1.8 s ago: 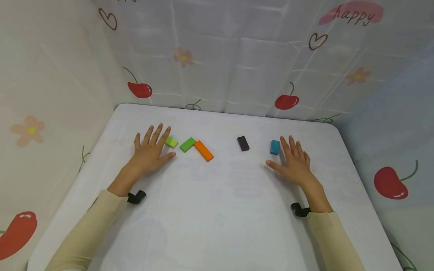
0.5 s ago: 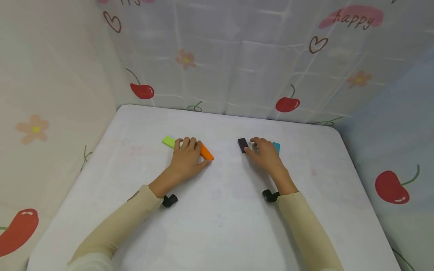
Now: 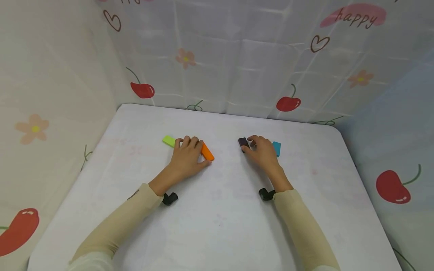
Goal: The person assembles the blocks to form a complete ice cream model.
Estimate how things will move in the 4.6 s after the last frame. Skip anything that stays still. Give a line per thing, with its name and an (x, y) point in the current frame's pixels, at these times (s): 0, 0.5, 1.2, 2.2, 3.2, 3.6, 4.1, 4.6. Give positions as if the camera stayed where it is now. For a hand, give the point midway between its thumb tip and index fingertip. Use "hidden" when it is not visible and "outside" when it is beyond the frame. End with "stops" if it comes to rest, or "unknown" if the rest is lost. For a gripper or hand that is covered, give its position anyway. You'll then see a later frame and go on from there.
long orange block: (206, 152) (214, 159) (223, 169) stops
dark brown block: (244, 145) (240, 144) (232, 142) (226, 142) (224, 152) stops
left hand: (208, 154) (216, 158) (226, 172) stops
right hand: (248, 144) (244, 143) (237, 141) (230, 141) (229, 151) stops

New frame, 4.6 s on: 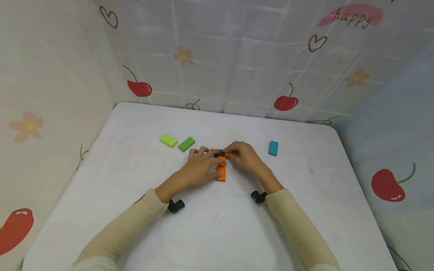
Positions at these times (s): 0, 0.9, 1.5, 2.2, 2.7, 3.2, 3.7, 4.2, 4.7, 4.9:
blue block: (273, 148) (272, 149) (273, 148) (271, 145) (268, 143) (268, 142) (262, 140) (255, 138) (246, 136) (243, 136)
right hand: (226, 154) (274, 143) (278, 145) (275, 141) (273, 138) (273, 138) (268, 136) (261, 134) (252, 133) (248, 133)

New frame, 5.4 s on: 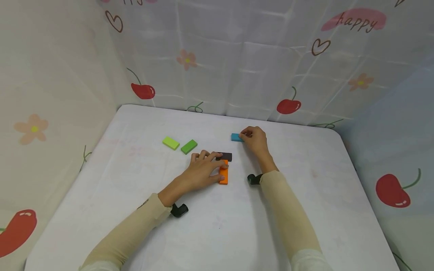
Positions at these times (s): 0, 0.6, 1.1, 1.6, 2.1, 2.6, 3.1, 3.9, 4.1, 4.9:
blue block: (237, 138) (227, 137) (224, 136) (223, 138) (223, 143) (222, 147) stops
left hand: (228, 173) (227, 173) (227, 173) (227, 172) (227, 172) (227, 172) (227, 173) (227, 172) (226, 171) (203, 151)
right hand: (243, 134) (232, 134) (228, 133) (228, 136) (228, 140) (228, 144) (228, 146) (227, 157) stops

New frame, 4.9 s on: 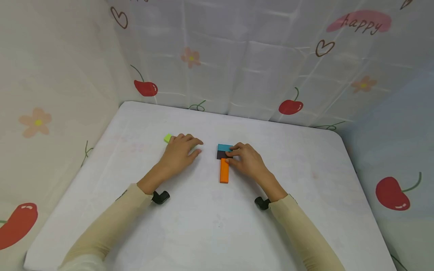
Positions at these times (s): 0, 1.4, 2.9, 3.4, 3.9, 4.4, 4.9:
green block: hidden (192, 144) (217, 130) (221, 127) (223, 130) (226, 135) (227, 142)
left hand: (204, 150) (192, 146) (216, 129) (221, 127) (223, 129) (226, 134) (226, 140)

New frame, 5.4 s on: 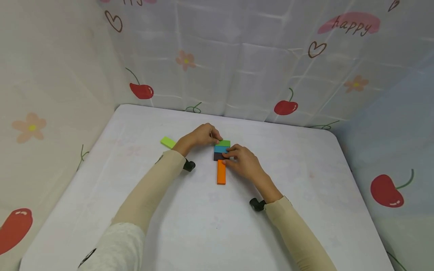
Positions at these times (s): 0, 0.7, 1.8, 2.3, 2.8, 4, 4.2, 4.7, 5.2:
light lime block: (169, 143) (169, 143) (169, 143) (170, 143) (174, 140) (180, 130) (180, 128) (181, 127) (189, 126)
left hand: (222, 141) (221, 142) (167, 140) (167, 140) (171, 137) (177, 127) (178, 126) (178, 125) (186, 125)

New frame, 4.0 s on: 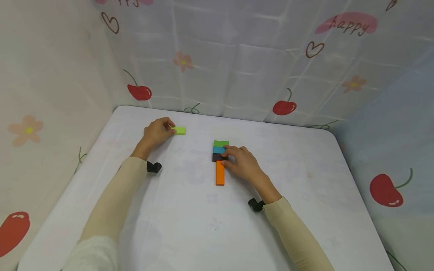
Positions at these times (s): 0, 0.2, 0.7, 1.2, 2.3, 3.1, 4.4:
light lime block: (178, 131) (179, 129) (179, 128) (187, 127) (212, 127) (224, 131) (221, 138)
left hand: (176, 128) (176, 127) (176, 126) (184, 125) (209, 125) (222, 129) (218, 135)

